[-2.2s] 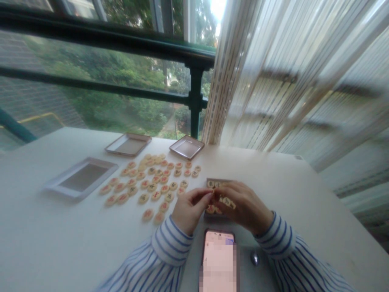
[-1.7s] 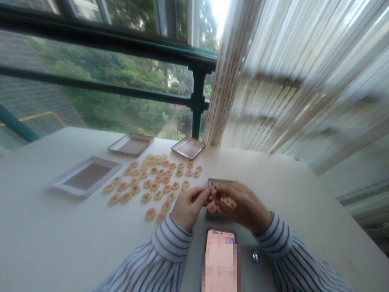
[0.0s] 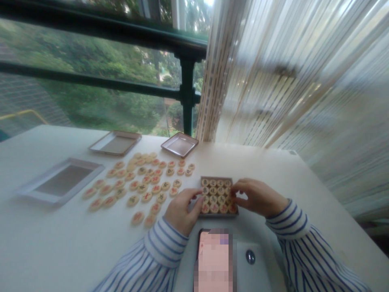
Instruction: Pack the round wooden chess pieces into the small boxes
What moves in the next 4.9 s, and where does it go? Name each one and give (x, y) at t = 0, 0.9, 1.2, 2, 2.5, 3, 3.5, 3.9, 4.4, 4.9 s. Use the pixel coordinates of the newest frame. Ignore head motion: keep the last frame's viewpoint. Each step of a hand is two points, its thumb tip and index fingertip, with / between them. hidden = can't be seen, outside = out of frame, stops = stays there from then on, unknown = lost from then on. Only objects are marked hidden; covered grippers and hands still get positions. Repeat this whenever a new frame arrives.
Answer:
left hand: (203, 199)/(203, 192) (202, 199)/(203, 195) (202, 200)/(203, 195) (202, 200)/(203, 195) (203, 200)/(204, 196) (202, 200)/(203, 195) (200, 200)/(201, 199) (196, 202)/(199, 200) (155, 212)/(160, 207) (96, 205)/(101, 196)
right hand: (236, 199)/(231, 196) (232, 200)/(231, 199) (232, 200)/(231, 199) (233, 200)/(229, 200) (233, 200)/(228, 200) (233, 200)/(229, 196) (234, 192)/(233, 195) (228, 198)/(225, 197) (212, 199)/(213, 204) (172, 197)/(170, 196)

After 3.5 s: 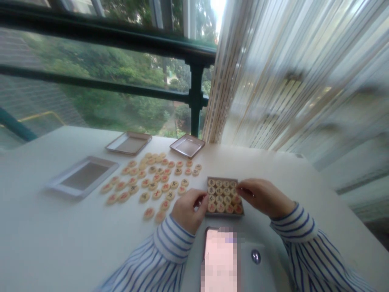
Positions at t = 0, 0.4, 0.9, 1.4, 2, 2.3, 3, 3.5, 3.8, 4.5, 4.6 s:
round wooden chess piece: (112, 200) (112, 200) (112, 200) (112, 201) (112, 203) (113, 201) (109, 202) (128, 205) (150, 206) (193, 192) (198, 188)
left hand: (208, 199)/(208, 198) (204, 200)/(206, 198) (166, 208)/(170, 203) (114, 198)/(117, 191) (114, 205)/(113, 197) (118, 203)/(117, 194) (116, 204)/(107, 191) (131, 209)/(126, 198) (152, 211)/(147, 199) (193, 197)/(193, 187) (199, 193)/(199, 184)
right hand: (240, 192)/(239, 195) (234, 197)/(232, 196) (218, 198)/(219, 203) (182, 194)/(179, 194) (150, 183)/(150, 186) (137, 191)/(137, 194) (140, 196)/(139, 197) (158, 194)/(156, 194) (176, 196)/(170, 192) (209, 190)/(203, 186) (211, 189)/(205, 186)

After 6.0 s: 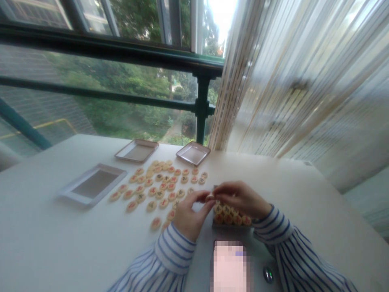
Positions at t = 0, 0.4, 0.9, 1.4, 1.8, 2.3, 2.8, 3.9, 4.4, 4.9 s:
round wooden chess piece: (211, 196) (212, 195) (212, 196) (214, 196) (215, 197) (217, 200) (219, 201) (218, 206) stops
right hand: (217, 199)/(212, 198) (218, 200)/(211, 197) (217, 197)/(212, 193) (217, 203)/(211, 195) (217, 203)/(213, 197) (220, 205)/(217, 201) (225, 208)/(221, 206) (223, 209)/(224, 211) (223, 209)/(223, 212) unknown

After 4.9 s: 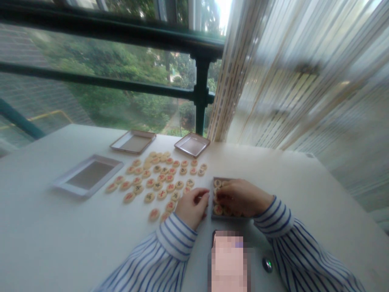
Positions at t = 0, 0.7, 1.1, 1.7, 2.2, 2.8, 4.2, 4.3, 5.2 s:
round wooden chess piece: (165, 217) (165, 217) (165, 217) (165, 217) (165, 217) (165, 217) (166, 218) (166, 219) (180, 213)
left hand: (209, 196)/(210, 193) (209, 196)/(210, 193) (208, 194)/(208, 194) (212, 200)/(211, 200) (204, 201)/(205, 197) (150, 205)/(154, 200) (166, 222)/(166, 214) (165, 221)/(165, 214) (178, 217)/(179, 209)

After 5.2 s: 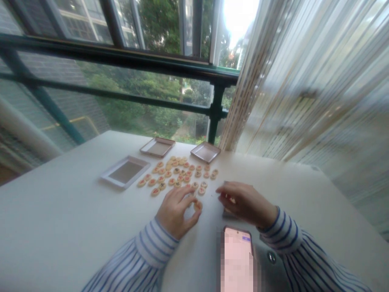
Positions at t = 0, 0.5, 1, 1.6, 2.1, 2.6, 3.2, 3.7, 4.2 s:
round wooden chess piece: (198, 206) (218, 199) (231, 192) (229, 192) (230, 193) (230, 194) (230, 190) (231, 192) (231, 194)
left hand: (197, 209)/(197, 202) (218, 202)/(217, 196) (230, 196)/(231, 189) (228, 198)/(229, 192) (228, 197)/(229, 193) (228, 197)/(230, 193) (226, 193)/(227, 191) (228, 195)/(229, 192) (229, 196)/(230, 195)
right hand: (222, 200)/(216, 196) (235, 198)/(229, 194) (242, 189)/(238, 190) (234, 194)/(229, 193) (235, 195)/(232, 193) stops

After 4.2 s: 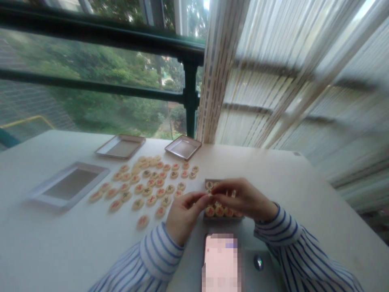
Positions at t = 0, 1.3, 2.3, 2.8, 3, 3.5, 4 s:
round wooden chess piece: (211, 197) (210, 195) (209, 195) (210, 196) (215, 194) (219, 195) (220, 200)
right hand: (218, 199)/(211, 197) (215, 199)/(209, 196) (213, 202)/(208, 193) (214, 202)/(212, 197) (218, 201)/(215, 195) (221, 199)/(221, 196) (221, 200)/(224, 198)

